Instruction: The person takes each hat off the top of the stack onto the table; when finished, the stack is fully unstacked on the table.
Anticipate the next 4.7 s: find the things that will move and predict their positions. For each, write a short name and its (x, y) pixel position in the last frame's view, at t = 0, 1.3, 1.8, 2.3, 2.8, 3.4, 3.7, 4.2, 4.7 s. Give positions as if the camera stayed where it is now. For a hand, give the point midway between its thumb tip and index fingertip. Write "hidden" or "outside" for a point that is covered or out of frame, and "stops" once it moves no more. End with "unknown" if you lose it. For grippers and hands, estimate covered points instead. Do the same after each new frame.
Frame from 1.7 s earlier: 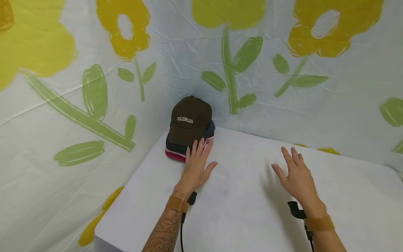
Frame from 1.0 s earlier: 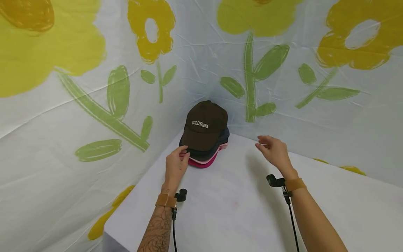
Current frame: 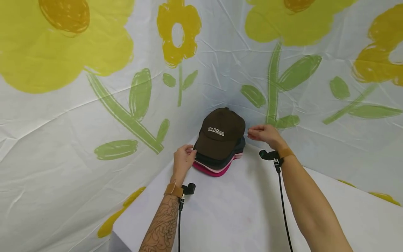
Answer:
brown Colorado cap: (220, 133) (221, 130) (227, 129) (250, 136) (281, 157) (298, 170) (308, 176) (327, 188) (335, 195)
left hand: (195, 149) (199, 144) (205, 144) (226, 154) (254, 175) (270, 187) (279, 193) (297, 203) (307, 209)
right hand: (250, 132) (245, 125) (254, 122) (281, 126) (317, 148) (335, 163) (347, 171) (369, 184) (377, 193)

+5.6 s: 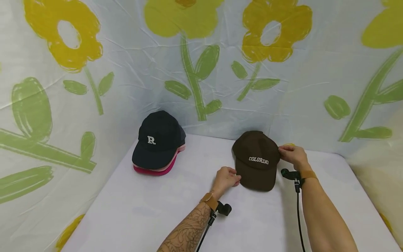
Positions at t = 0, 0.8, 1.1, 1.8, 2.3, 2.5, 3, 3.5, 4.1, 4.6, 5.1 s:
black cap with letter R: (157, 140) (157, 140) (157, 140) (157, 140) (157, 140) (157, 140) (155, 140) (154, 141) (165, 135) (189, 137) (204, 142)
left hand: (240, 176) (229, 166) (215, 162) (162, 158) (132, 161) (131, 161) (132, 159) (133, 159) (145, 155) (171, 157) (185, 161)
right hand: (281, 150) (283, 142) (264, 140) (213, 140) (188, 138) (185, 138) (181, 136) (179, 135) (192, 126) (218, 129) (231, 134)

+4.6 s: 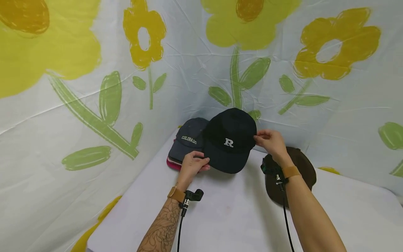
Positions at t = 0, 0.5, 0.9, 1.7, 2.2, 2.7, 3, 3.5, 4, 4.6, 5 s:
black cap with letter R: (229, 141) (244, 147) (246, 153) (242, 159) (241, 163) stops
left hand: (208, 158) (221, 164) (224, 169) (223, 175) (222, 173) (198, 158) (177, 153) (170, 152) (172, 150) (178, 148) (177, 147)
right hand: (257, 137) (270, 144) (270, 151) (266, 159) (268, 153) (251, 141) (231, 139) (217, 141) (217, 138) (224, 130) (223, 128)

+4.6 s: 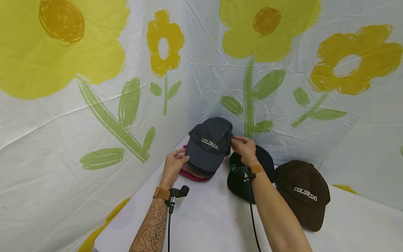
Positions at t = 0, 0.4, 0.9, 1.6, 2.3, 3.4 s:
gray Colorado cap: (210, 143) (208, 142) (205, 140) (204, 142) (205, 145) (248, 148)
left hand: (188, 154) (187, 153) (185, 151) (184, 152) (188, 154) (224, 160)
right hand: (235, 138) (233, 136) (230, 134) (229, 136) (230, 138) (279, 143)

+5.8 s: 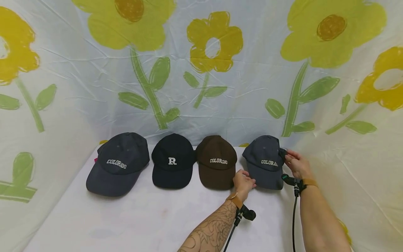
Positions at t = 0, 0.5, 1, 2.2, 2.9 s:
left hand: (254, 179) (259, 180) (261, 181) (215, 160) (150, 159)
right hand: (287, 154) (289, 157) (289, 158) (236, 143) (190, 146)

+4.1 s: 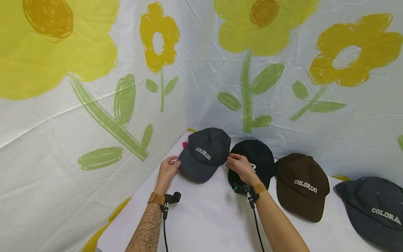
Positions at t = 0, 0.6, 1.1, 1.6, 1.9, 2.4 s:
gray Colorado cap: (205, 154) (204, 153) (204, 151) (216, 153) (222, 156) (253, 174)
left hand: (179, 160) (182, 163) (182, 163) (191, 171) (197, 176) (224, 192)
right hand: (230, 157) (229, 155) (229, 150) (245, 146) (253, 148) (288, 169)

